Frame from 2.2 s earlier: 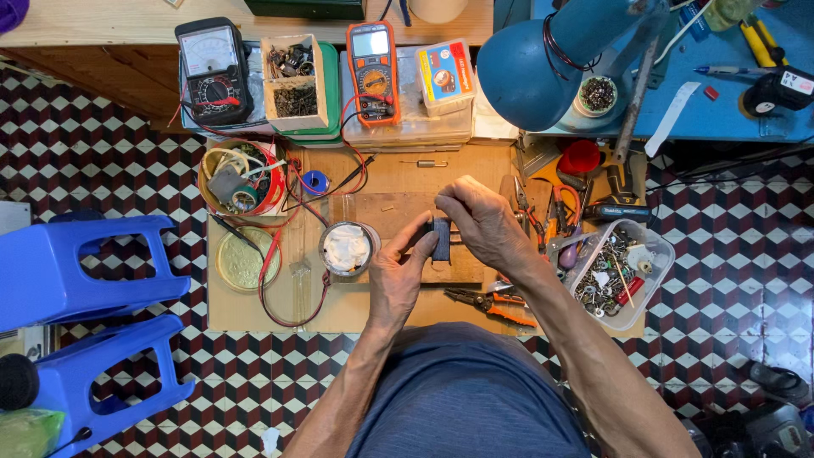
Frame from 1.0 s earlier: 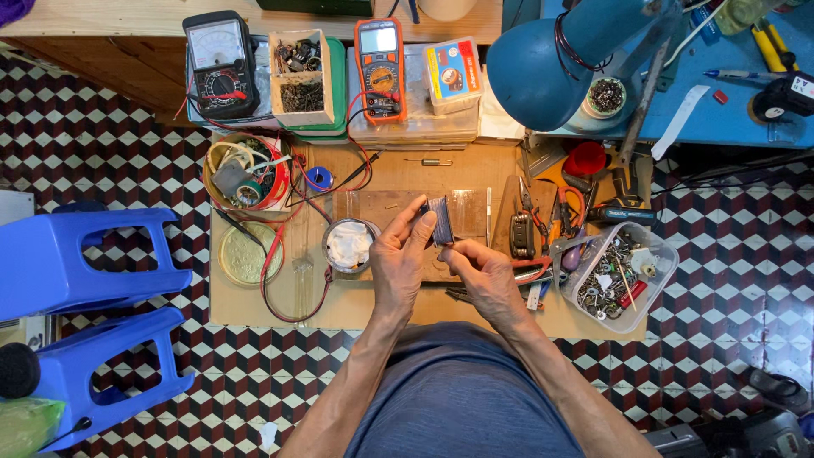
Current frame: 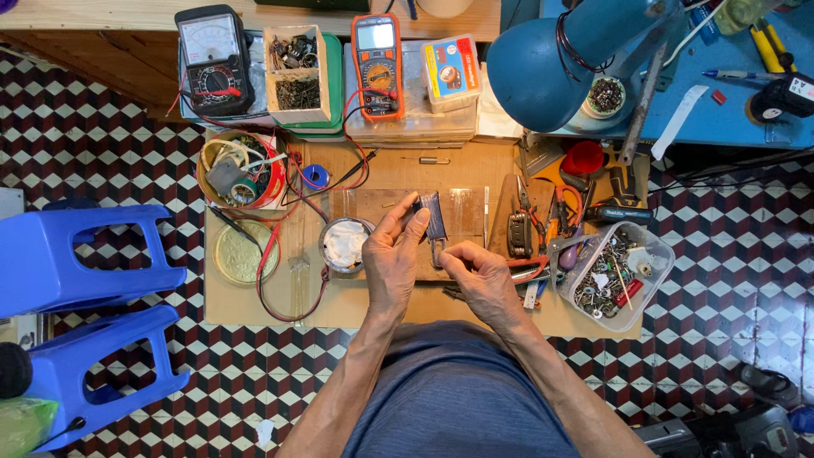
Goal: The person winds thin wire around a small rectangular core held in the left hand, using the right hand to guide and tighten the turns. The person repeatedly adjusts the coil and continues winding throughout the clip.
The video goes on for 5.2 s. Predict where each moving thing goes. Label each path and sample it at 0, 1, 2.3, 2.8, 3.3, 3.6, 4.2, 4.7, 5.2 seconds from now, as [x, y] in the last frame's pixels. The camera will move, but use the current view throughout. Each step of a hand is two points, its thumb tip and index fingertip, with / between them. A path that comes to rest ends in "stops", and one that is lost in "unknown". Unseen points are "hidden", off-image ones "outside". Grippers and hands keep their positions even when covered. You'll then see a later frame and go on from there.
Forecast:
small rectangular core wound with wire: [432, 216] [438, 242] [437, 222] [438, 220] [436, 219] [436, 217] [436, 218] [433, 241] [441, 243]
left hand: [423, 215]/[416, 193] [432, 243]/[425, 218] [428, 222]/[422, 200] [430, 220]/[421, 197] [429, 217]/[420, 196] [428, 217]/[419, 194] [429, 216]/[418, 192] [427, 242]/[424, 214] [424, 235]/[432, 224]
right hand: [442, 260]/[438, 266] [446, 191]/[449, 196] [446, 251]/[445, 260] [443, 260]/[442, 266] [444, 261]/[443, 267] [442, 261]/[440, 265] [443, 259]/[441, 263] [440, 215]/[439, 214] [449, 215]/[451, 212]

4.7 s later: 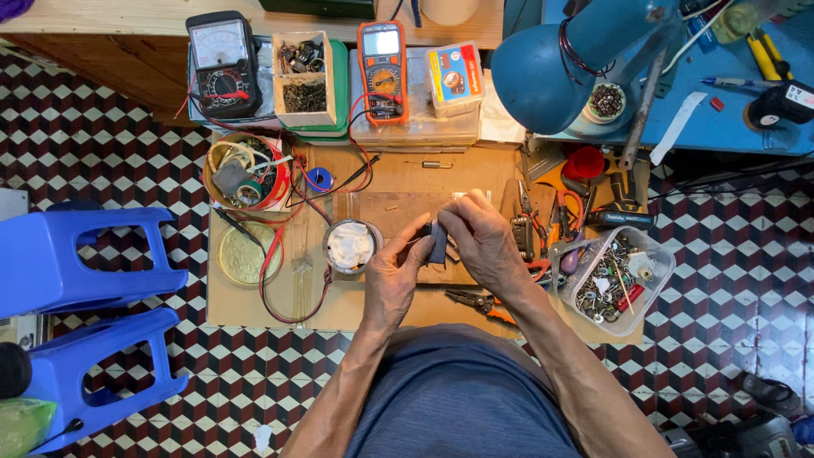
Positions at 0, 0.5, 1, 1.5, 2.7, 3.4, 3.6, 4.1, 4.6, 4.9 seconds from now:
small rectangular core wound with wire: [436, 243] [443, 244] [444, 247] [450, 248] [449, 251] [447, 245] [437, 226] stops
left hand: [430, 243]/[427, 217] [427, 237]/[435, 226] [428, 238]/[436, 227] [434, 245]/[442, 231] [437, 254]/[441, 229] [434, 247]/[435, 226] [423, 227]/[423, 212] stops
right hand: [443, 216]/[442, 215] [452, 217]/[453, 214] [452, 214]/[453, 212] [455, 216]/[454, 210] [449, 218]/[447, 222] [449, 227]/[449, 242] [448, 253]/[446, 263] [445, 263]/[441, 266] stops

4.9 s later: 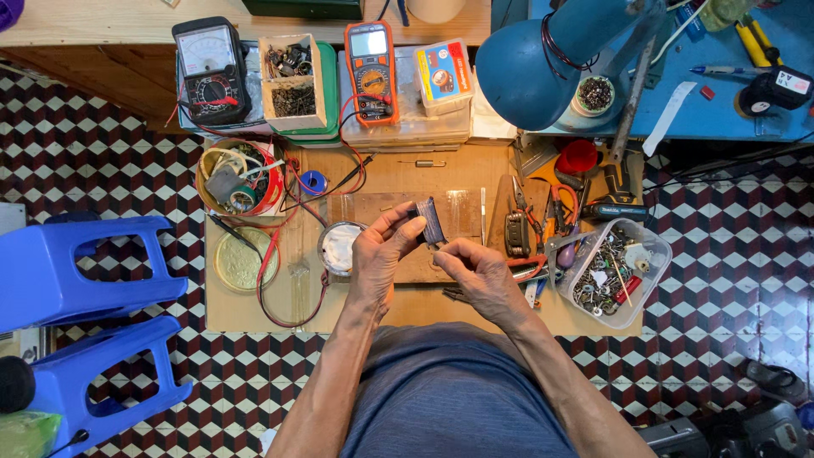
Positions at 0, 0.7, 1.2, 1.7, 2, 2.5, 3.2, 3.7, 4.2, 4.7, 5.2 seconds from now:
small rectangular core wound with wire: [430, 221] [438, 247] [440, 248] [443, 247] [444, 246] [443, 236] [438, 227] [438, 225] [439, 244] stops
left hand: [416, 225]/[413, 208] [425, 246]/[429, 225] [427, 248]/[433, 226] [430, 246]/[435, 224] [429, 247]/[434, 225] [428, 236]/[430, 216] [423, 228]/[425, 211] [422, 226]/[423, 210] [427, 247]/[426, 221] stops
right hand: [438, 259]/[436, 267] [438, 203]/[444, 200] [439, 204]/[445, 201] [442, 201]/[448, 198] [443, 204]/[449, 203] [449, 238]/[444, 249] [448, 264]/[447, 272] [446, 263]/[444, 271] [450, 228]/[449, 233] [444, 205]/[447, 204] [443, 206]/[442, 213]

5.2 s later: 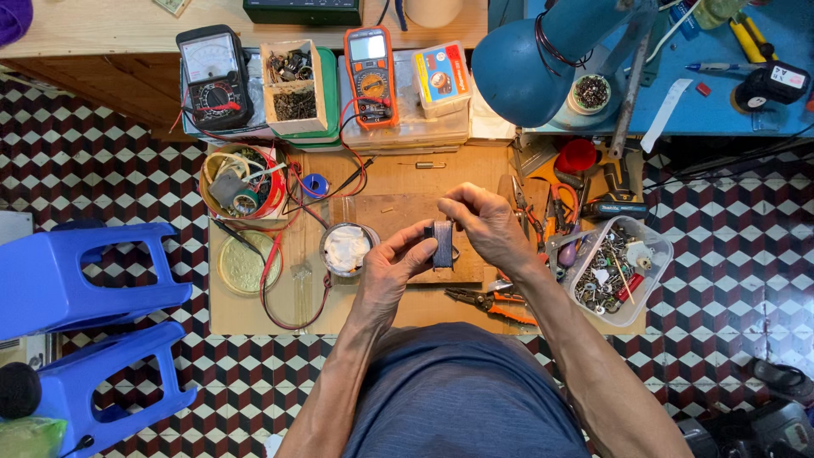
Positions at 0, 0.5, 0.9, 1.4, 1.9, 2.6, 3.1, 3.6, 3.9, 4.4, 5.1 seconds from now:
small rectangular core wound with wire: [443, 244] [433, 231] [431, 227] [431, 226] [433, 230] [440, 246] [439, 248] [442, 250] [442, 242] [427, 231] [430, 226]
left hand: [427, 246]/[433, 224] [418, 230]/[425, 216] [415, 226]/[419, 212] [416, 227]/[418, 213] [426, 234]/[424, 214] [427, 245]/[434, 229] [426, 248]/[431, 227] [428, 252]/[433, 230] [427, 240]/[433, 222] [410, 229]/[415, 217] [414, 228]/[416, 213]
right hand: [443, 205]/[442, 213] [446, 240]/[441, 250] [444, 257]/[441, 265] [443, 261]/[440, 269] [443, 250]/[440, 254] [438, 212]/[445, 209] [435, 212]/[443, 211] [439, 215]/[442, 227] [444, 225]/[450, 236] [441, 254]/[440, 262] [444, 258]/[444, 264]

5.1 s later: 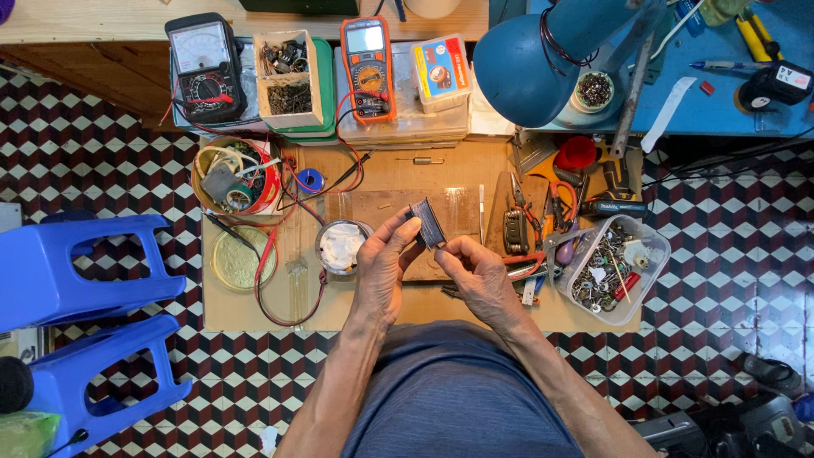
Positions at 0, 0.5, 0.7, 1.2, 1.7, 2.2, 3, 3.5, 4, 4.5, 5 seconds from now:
small rectangular core wound with wire: [427, 224] [428, 224] [427, 223] [425, 224] [427, 224] [432, 243] [436, 248] [428, 234] [422, 226] stops
left hand: [411, 226]/[414, 211] [412, 225]/[413, 210] [412, 225]/[413, 210] [410, 226]/[412, 210] [413, 227]/[411, 208] [423, 244]/[425, 220] [425, 249]/[429, 226] [411, 234]/[418, 217] [405, 225]/[409, 210] [406, 224]/[411, 208] [415, 227]/[406, 208]
right hand: [441, 256]/[441, 262] [440, 254]/[442, 263] [442, 254]/[442, 262] [441, 255]/[440, 262] [442, 256]/[441, 262] [434, 219]/[436, 215] [434, 211]/[440, 215] [434, 229]/[438, 241] [435, 257]/[436, 263] stops

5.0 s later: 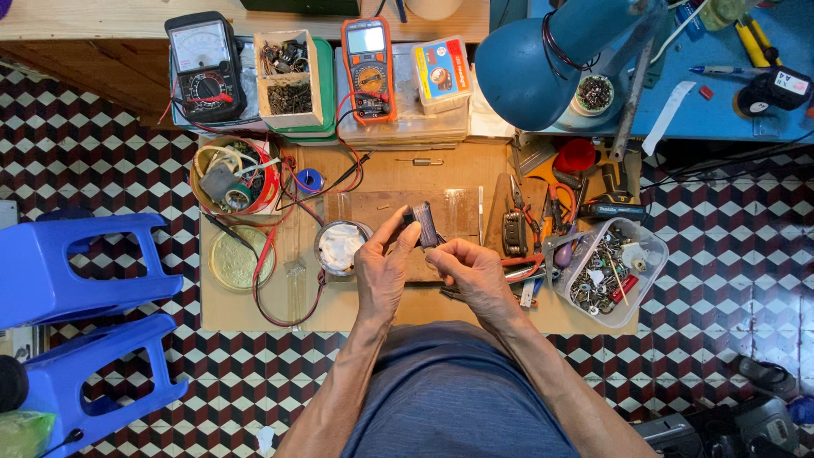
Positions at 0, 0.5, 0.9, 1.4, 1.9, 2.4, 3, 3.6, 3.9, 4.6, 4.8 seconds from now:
small rectangular core wound with wire: [424, 225] [432, 251] [434, 251] [437, 250] [443, 250] [424, 231] [426, 229] [424, 226] [422, 238] [432, 249] [435, 249]
left hand: [415, 228]/[406, 209] [419, 253]/[421, 231] [422, 251]/[427, 232] [424, 249]/[429, 230] [429, 254]/[433, 231] [410, 232]/[411, 214] [412, 230]/[412, 212] [410, 230]/[409, 213] [416, 242]/[411, 219] [420, 249]/[423, 226] [422, 250]/[426, 228]
right hand: [434, 255]/[432, 261] [433, 208]/[440, 211] [431, 205]/[439, 206] [434, 202]/[443, 203] [440, 214]/[442, 224] [436, 259]/[436, 269] [438, 261]/[437, 268] [435, 259]/[436, 267] [433, 241]/[432, 252] [425, 204]/[434, 207] [429, 204]/[437, 208]

